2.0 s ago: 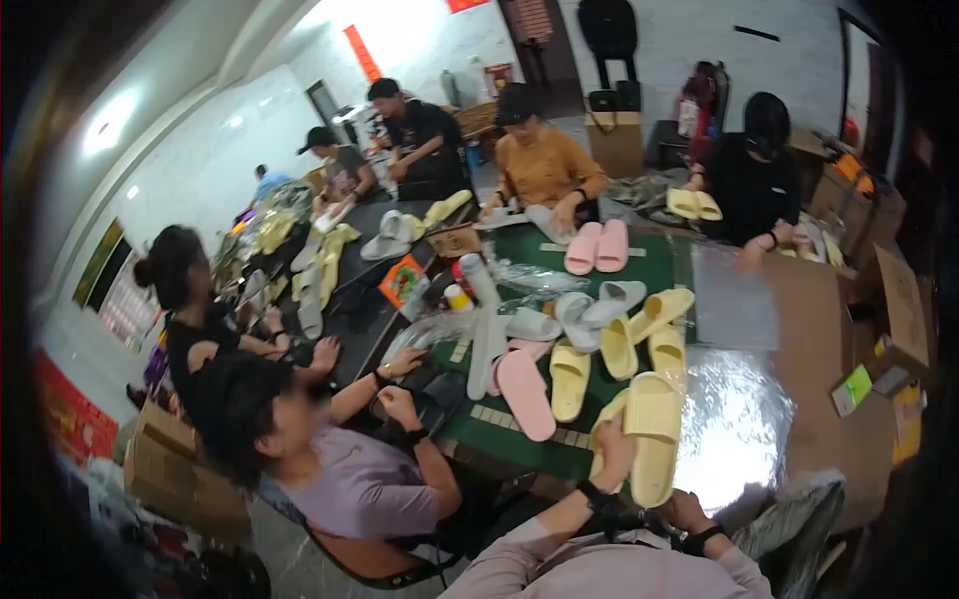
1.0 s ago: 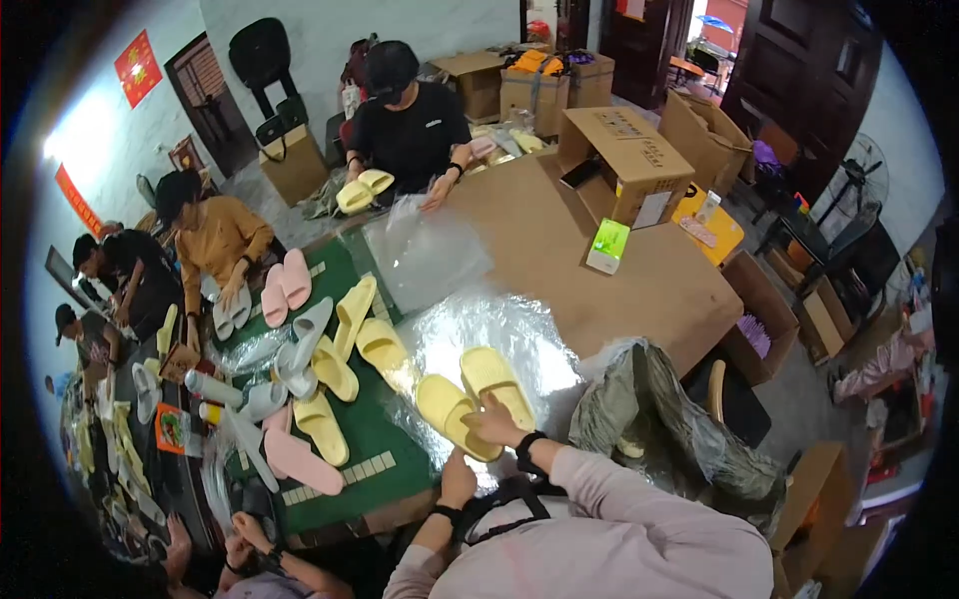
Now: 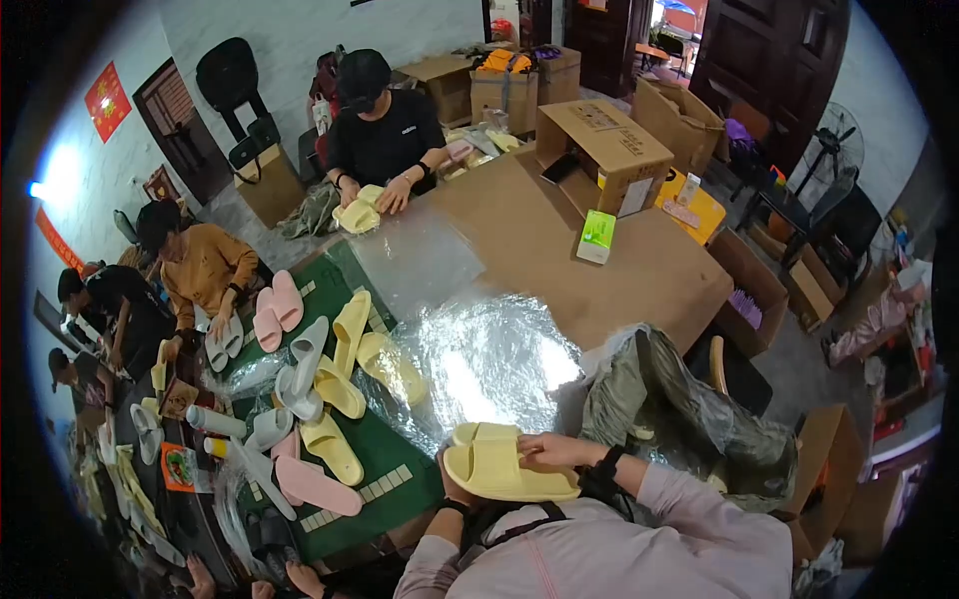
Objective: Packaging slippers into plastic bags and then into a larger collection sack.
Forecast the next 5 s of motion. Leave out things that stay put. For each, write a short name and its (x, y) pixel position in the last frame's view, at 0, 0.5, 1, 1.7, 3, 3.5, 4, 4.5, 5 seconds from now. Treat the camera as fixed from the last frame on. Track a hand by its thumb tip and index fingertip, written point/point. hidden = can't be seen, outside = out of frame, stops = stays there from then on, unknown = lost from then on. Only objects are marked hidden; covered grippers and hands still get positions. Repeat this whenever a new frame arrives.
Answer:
pair of yellow slippers: (506, 464) (528, 485) (500, 481) (524, 471) (487, 434) (639, 327) (709, 438) (660, 473) (660, 473)
clear plastic bag: hidden hidden (479, 400) (462, 406) (494, 437) (694, 382) (730, 450) (679, 487) (679, 487)
large gray-green woven sack: (682, 416) (682, 416) (682, 416) (682, 416) (682, 416) (682, 416) (679, 446) (664, 453) (654, 448)
left hand: (491, 470)/(483, 446) (458, 441)/(453, 443) (455, 449)/(453, 444) (449, 452)/(449, 452) (527, 490)/(533, 471) (663, 556)/(686, 543) (627, 510)/(626, 502) (646, 526)/(644, 521) (616, 477)/(619, 472)
right hand: (525, 461)/(510, 454) (551, 480)/(531, 475) (530, 473)/(516, 471) (525, 479)/(532, 478) (511, 473)/(501, 453) (639, 411)/(644, 385) (707, 478)/(704, 464) (726, 428)/(732, 429) (622, 518)/(623, 499)

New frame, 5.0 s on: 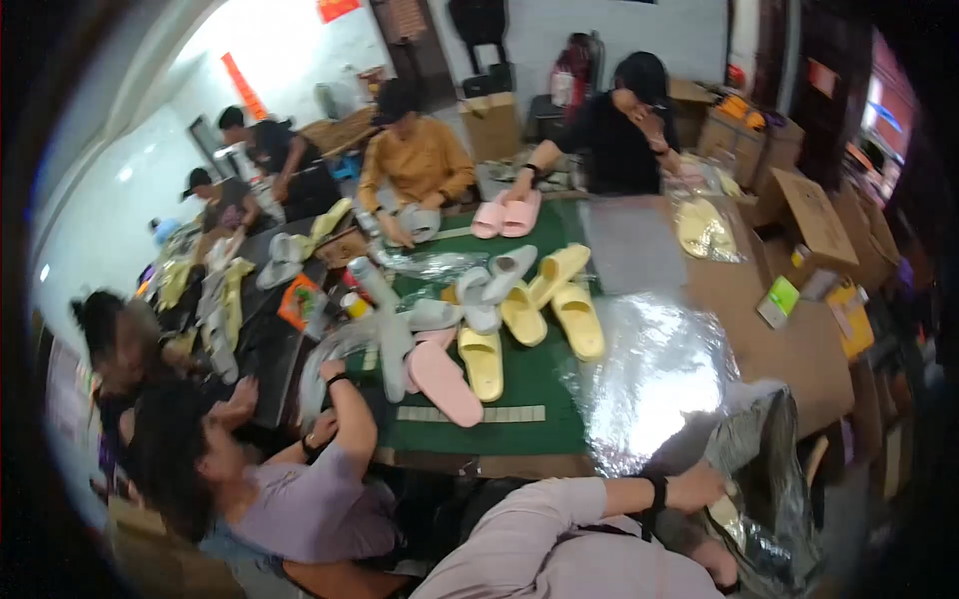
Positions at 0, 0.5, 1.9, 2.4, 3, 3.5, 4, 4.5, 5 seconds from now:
yellow slipper: (481, 361) (481, 361) (481, 361) (481, 361) (481, 361) (481, 361) (482, 351) (505, 323) (499, 335)
large gray-green woven sack: (749, 487) (734, 444) stops
stack of clear plastic bags: (647, 377) (649, 372) (637, 375) (624, 380) (639, 379) stops
left hand: (703, 503)/(707, 500) (585, 436)/(582, 414) (605, 417)/(585, 405) (577, 419)/(557, 399) (534, 412)/(524, 404) (511, 366)/(501, 367) (507, 376)/(475, 368) (509, 332)/(494, 330) (515, 359)/(486, 337)
right hand: (679, 547)/(687, 532) (613, 432)/(624, 424) (677, 373)/(703, 367) (655, 378)/(670, 358) (611, 418)/(617, 398) (602, 436)/(606, 418) (607, 450)/(616, 428) (606, 438)/(614, 414) (600, 434)/(605, 414)

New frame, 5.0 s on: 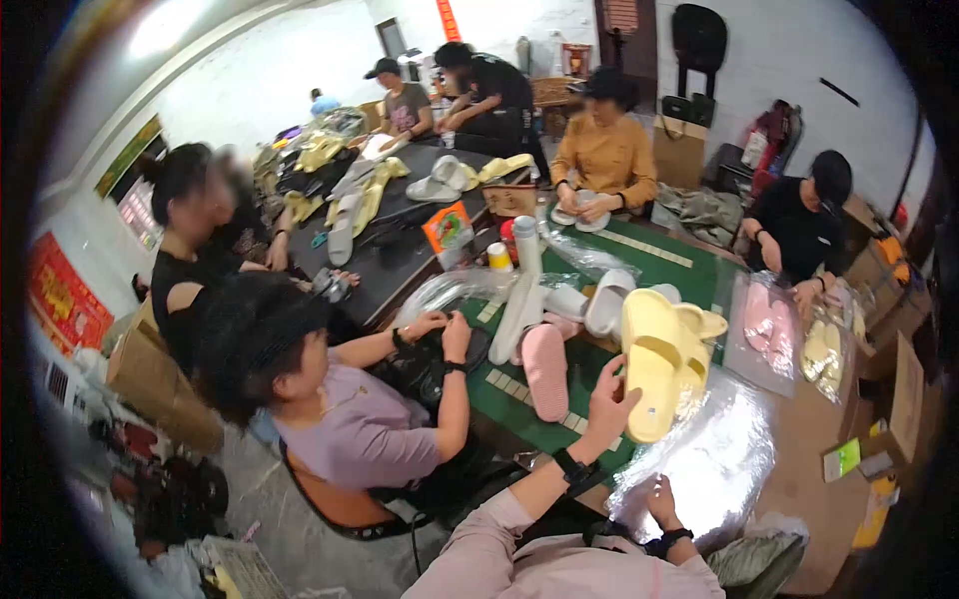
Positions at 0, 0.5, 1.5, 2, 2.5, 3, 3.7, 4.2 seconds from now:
yellow slipper: (650, 364) (645, 400) (636, 398) (648, 391) (646, 388) (625, 422) (600, 417) (607, 425)
yellow slipper: hidden hidden (671, 434) (677, 437) (694, 412) (668, 430) (678, 401) (681, 392)
left hand: (643, 390)/(628, 356) (643, 416)/(620, 377) (648, 458)/(657, 439) (644, 426)/(651, 418) (621, 407)/(623, 397) (617, 425)/(646, 437) (590, 422)/(610, 412) (602, 427)/(615, 424)
right hand: (647, 491)/(660, 476) (693, 443)/(675, 439) (695, 457)/(663, 434) (701, 474)/(679, 446) (694, 440)/(661, 428) (661, 469)/(651, 495) (698, 445)/(688, 428) (708, 433)/(696, 421)

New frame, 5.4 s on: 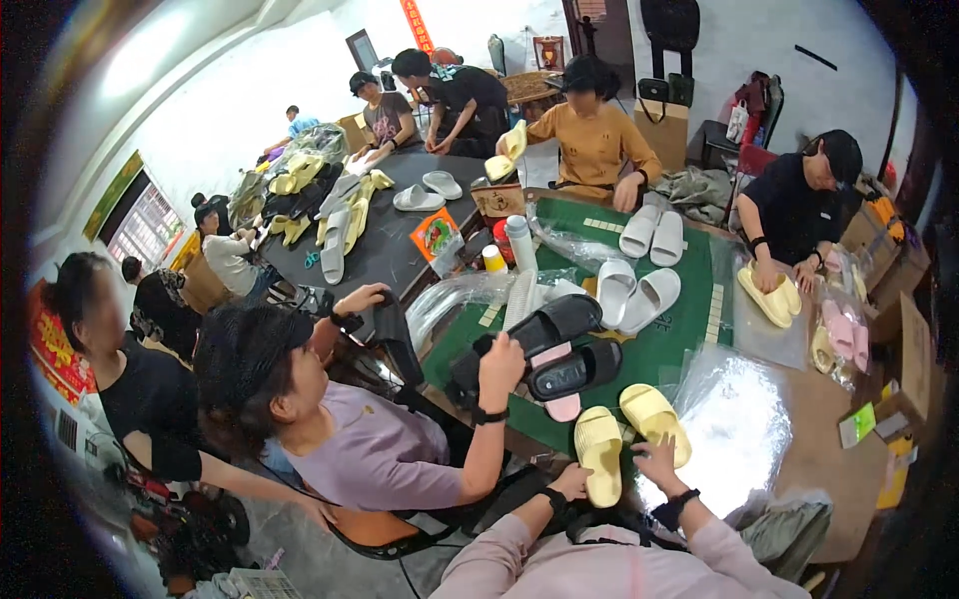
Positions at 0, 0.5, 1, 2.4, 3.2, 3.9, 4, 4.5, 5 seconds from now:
yellow slipper: (599, 454) (596, 453) (667, 410) (739, 490) (735, 472) (712, 456) (723, 459) (699, 526) (699, 532)
yellow slipper: (655, 424) (651, 427) (720, 394) (776, 482) (773, 452) (741, 427) (740, 429) (696, 483) (711, 489)
stack of clear plastic bags: (722, 431) (722, 431) (722, 431) (729, 429) (697, 432) (702, 416) stops
left hand: (594, 470)/(594, 464) (593, 470)/(594, 469) (654, 453)/(657, 441) (671, 463)/(666, 457) (644, 439)/(645, 408) (645, 492)/(646, 484) (651, 478)/(650, 473) (667, 444)/(666, 443) (665, 462)/(661, 457)
right hand: (635, 460)/(633, 449) (618, 446)/(615, 440) (676, 427)/(682, 418) (741, 486)/(737, 485) (747, 466)/(747, 456) (730, 446)/(723, 437) (735, 449)/(727, 440) (701, 526)/(688, 510) (692, 530)/(680, 517)

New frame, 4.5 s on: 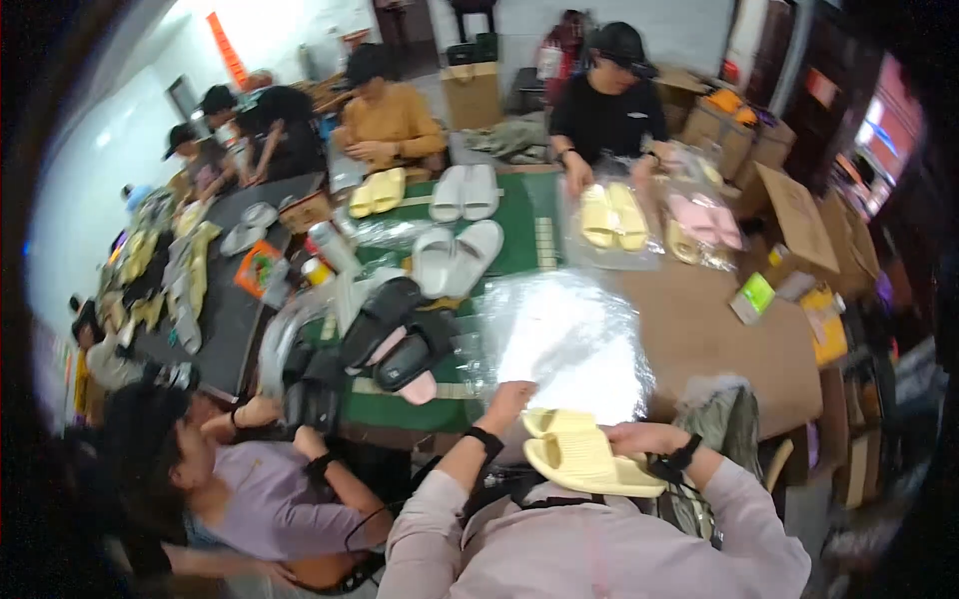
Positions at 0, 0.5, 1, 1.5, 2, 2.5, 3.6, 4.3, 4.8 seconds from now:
yellow slipper: (589, 464) (577, 474) (588, 469) (593, 465) (593, 460) (578, 420) (671, 344) (684, 344) (684, 344)
yellow slipper: (562, 424) (566, 427) (592, 430) (590, 425) (581, 420) (613, 380) (710, 345) (702, 369) (702, 369)
clear plastic bag: hidden hidden hidden (547, 362) (554, 358) (550, 347) (680, 362) (693, 354) (693, 354)
left hand: (536, 389)/(536, 388) (542, 407)/(536, 404) (533, 428)/(536, 417) (522, 411)/(524, 404) (539, 416)/(547, 397) (529, 384)/(530, 372) (537, 390)/(531, 373) (385, 329)/(395, 327) (407, 325)/(414, 332)
right hand: (603, 458)/(584, 447) (595, 465)/(577, 457) (606, 461)/(594, 462) (608, 454)/(596, 453) (610, 448)/(593, 447) (603, 407)/(590, 396) (687, 356)/(691, 351) (567, 433)/(572, 424) (578, 438)/(579, 429)

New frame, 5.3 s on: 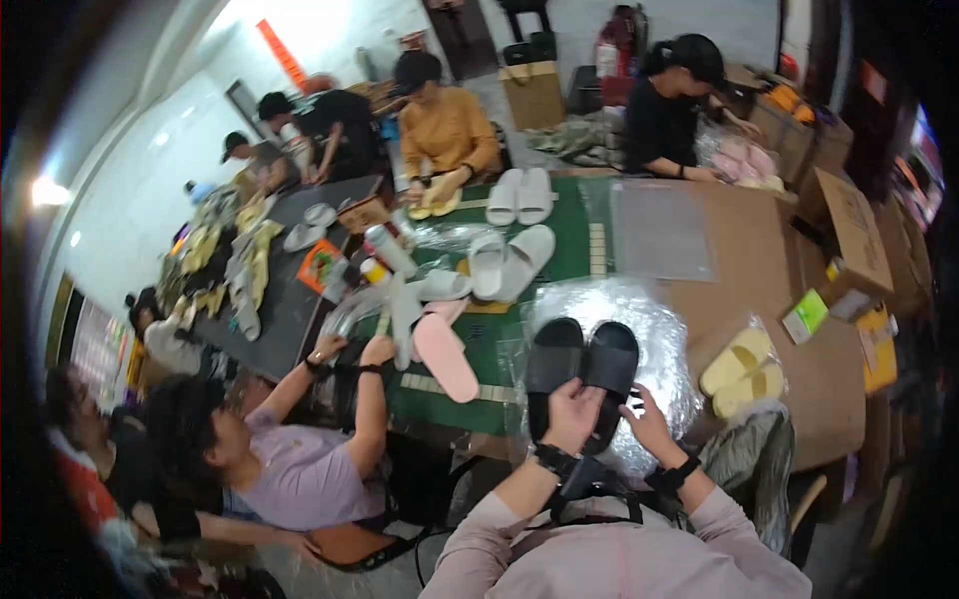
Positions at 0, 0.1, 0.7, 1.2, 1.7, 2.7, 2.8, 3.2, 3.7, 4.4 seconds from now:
pair of black slippers: (581, 380) (599, 391) (616, 400) (606, 436) (618, 480) (645, 421) (639, 407) (613, 372) (626, 361) (700, 377)
clear plastic bag: hidden hidden hidden hidden (617, 364) (614, 366) (615, 366) (610, 373) (617, 375) (679, 398)
left hand: (576, 380)/(591, 375) (597, 390)/(610, 387) (584, 466)/(587, 444) (565, 462)/(577, 446) (582, 414)/(585, 407) (603, 414)/(606, 407) (605, 418)/(610, 411) (624, 457)/(630, 451) (583, 431)/(588, 403) (624, 453)/(632, 417)
right hand: (621, 410)/(636, 384) (640, 401)/(650, 382) (604, 413)/(613, 405) (627, 446)/(620, 437) (639, 495)/(629, 489) (626, 433)/(629, 429) (629, 426)/(634, 419) (602, 407)/(623, 377) (623, 378)/(633, 369) (689, 360)/(698, 360)

